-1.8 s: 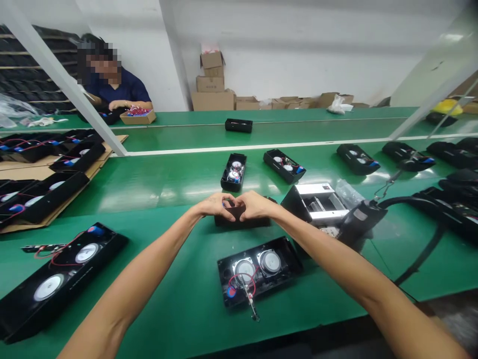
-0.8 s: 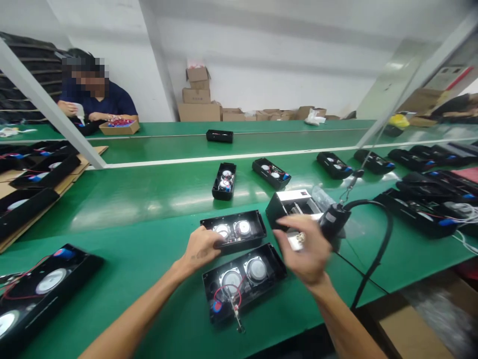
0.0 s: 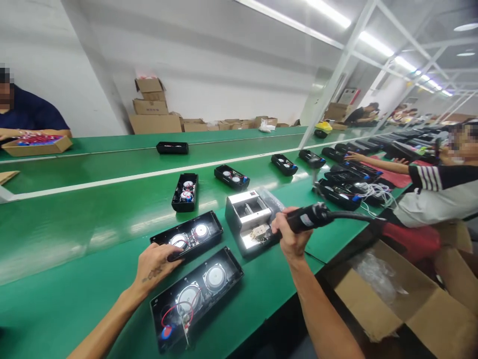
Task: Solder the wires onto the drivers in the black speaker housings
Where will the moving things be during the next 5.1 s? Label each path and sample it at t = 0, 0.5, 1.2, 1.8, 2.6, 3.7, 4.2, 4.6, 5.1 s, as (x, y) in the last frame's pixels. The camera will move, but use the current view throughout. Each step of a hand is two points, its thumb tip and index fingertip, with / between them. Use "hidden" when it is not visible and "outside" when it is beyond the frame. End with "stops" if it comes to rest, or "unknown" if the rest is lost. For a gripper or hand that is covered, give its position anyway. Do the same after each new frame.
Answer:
black corded electric screwdriver: (300, 220) (258, 224) (276, 215) (282, 217) (232, 218) (234, 219) (232, 220) (225, 230) (300, 214)
right hand: (278, 213)/(286, 213) (235, 221)/(240, 217) (248, 209)/(255, 207) (262, 214)/(269, 211) (212, 217)/(218, 215) (212, 219)/(219, 216) (210, 219)/(217, 218) (196, 233)/(208, 229) (274, 208)/(282, 206)

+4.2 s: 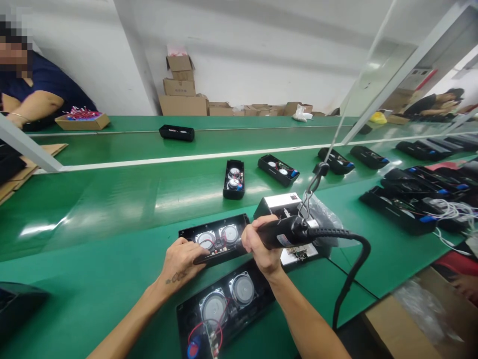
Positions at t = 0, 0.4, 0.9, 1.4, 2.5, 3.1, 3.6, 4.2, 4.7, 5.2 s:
black corded electric screwdriver: (278, 234) (265, 244) (401, 256) (328, 254) (229, 235) (365, 260) (332, 245) stops
black speaker housing: (215, 240) (214, 239) (223, 246) (217, 244) (199, 236) (192, 223) (165, 197) (162, 219) stops
black speaker housing: (226, 303) (226, 303) (226, 303) (226, 303) (226, 303) (226, 303) (226, 303) (224, 298) (227, 291) (224, 274)
left hand: (203, 256)/(206, 257) (203, 257)/(207, 257) (208, 252)/(208, 251) (206, 253)/(212, 245) (210, 248)/(208, 253) (195, 230)/(193, 218) (178, 212)/(176, 204) (199, 324)/(203, 301) (196, 317)/(220, 297) (207, 299)/(216, 265)
right hand: (249, 229)/(257, 227) (231, 242)/(244, 238) (348, 233)/(360, 232) (283, 244)/(291, 238) (200, 239)/(207, 237) (313, 242)/(319, 233) (280, 313)/(280, 305) (236, 306)/(221, 312) (231, 307)/(224, 316) (224, 298)/(213, 286)

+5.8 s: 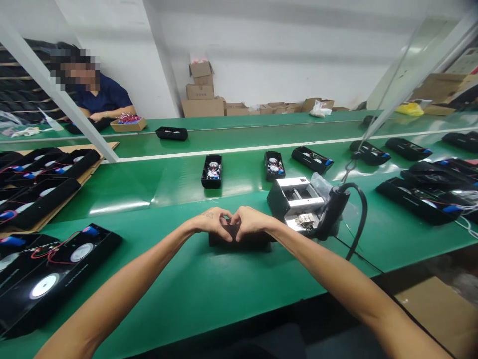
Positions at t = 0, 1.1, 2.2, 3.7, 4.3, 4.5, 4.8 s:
black corded electric screwdriver: (332, 212) (332, 212) (373, 216) (290, 227) (358, 209) (346, 215) (288, 224)
left hand: (230, 243)/(233, 227) (231, 245)/(231, 231) (226, 244)/(232, 243) (229, 245)/(233, 245) (228, 243)/(235, 238) stops
right hand: (237, 243)/(233, 235) (234, 247)/(234, 238) (340, 202)/(355, 201) (259, 221)/(269, 219) (325, 200)/(337, 200) (309, 209)/(319, 204) (255, 222)/(262, 214)

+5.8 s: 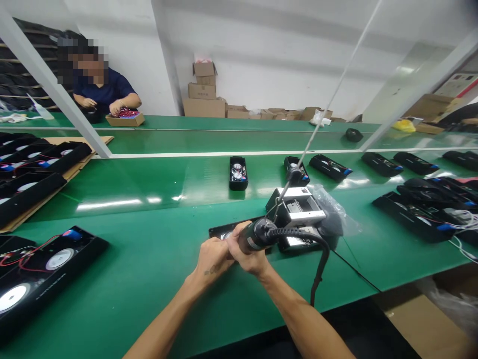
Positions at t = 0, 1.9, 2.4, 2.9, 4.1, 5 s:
black corded electric screwdriver: (255, 236) hidden (329, 229) stops
black speaker housing: (233, 239) (197, 179) stops
black speaker housing: (42, 277) (53, 278) (129, 265) (223, 235) (225, 233) (232, 227)
black speaker housing: (12, 251) outside hidden hidden (248, 284) (248, 284)
left hand: (230, 253)/(227, 258) outside unknown
right hand: (229, 240)/(235, 239) outside (162, 290)/(158, 272) (250, 223)/(244, 227) (225, 220)/(218, 219) (239, 239)/(228, 241)

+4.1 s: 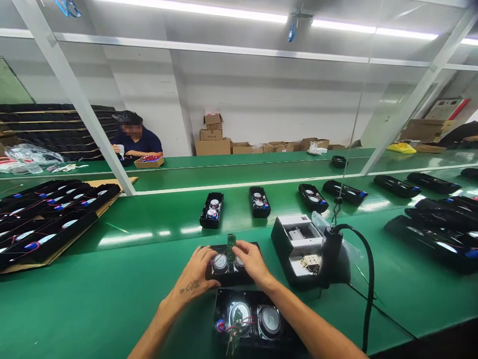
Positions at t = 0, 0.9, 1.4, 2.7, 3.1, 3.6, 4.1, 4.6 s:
black corded electric screwdriver: (330, 255) (330, 255) (330, 255) (330, 255) (336, 258) (358, 251) (299, 243) (285, 241)
black speaker housing: (232, 263) (239, 257) (239, 247) (236, 257) (240, 258) (240, 255) stops
left hand: (218, 279)/(220, 259) (224, 274)/(230, 262) (228, 263)/(227, 249) (225, 273)/(229, 270) (225, 271)/(230, 271) (228, 268)/(233, 266) stops
right hand: (231, 249)/(225, 249) (245, 269)/(235, 272) (235, 264)/(230, 256) (259, 268)/(250, 258) (318, 254)/(326, 255) (328, 241)/(338, 241) (275, 238)/(282, 233) (264, 238)/(270, 234)

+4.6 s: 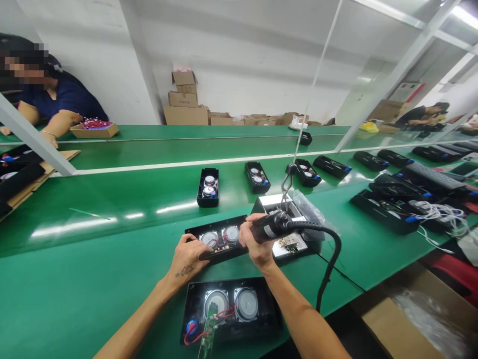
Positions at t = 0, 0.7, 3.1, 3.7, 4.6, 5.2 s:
black corded electric screwdriver: (267, 228) (265, 232) (239, 232) (243, 231) (373, 231) (284, 232)
left hand: (204, 254)/(210, 254) (205, 254)/(210, 254) (216, 247)/(215, 249) (215, 247)/(214, 249) (208, 250)/(215, 245) (210, 250)/(216, 244)
right hand: (243, 226)/(250, 221) (238, 230)/(246, 227) (213, 235)/(221, 227) (215, 233)/(224, 225) (332, 218)/(346, 212) (253, 231)/(259, 224)

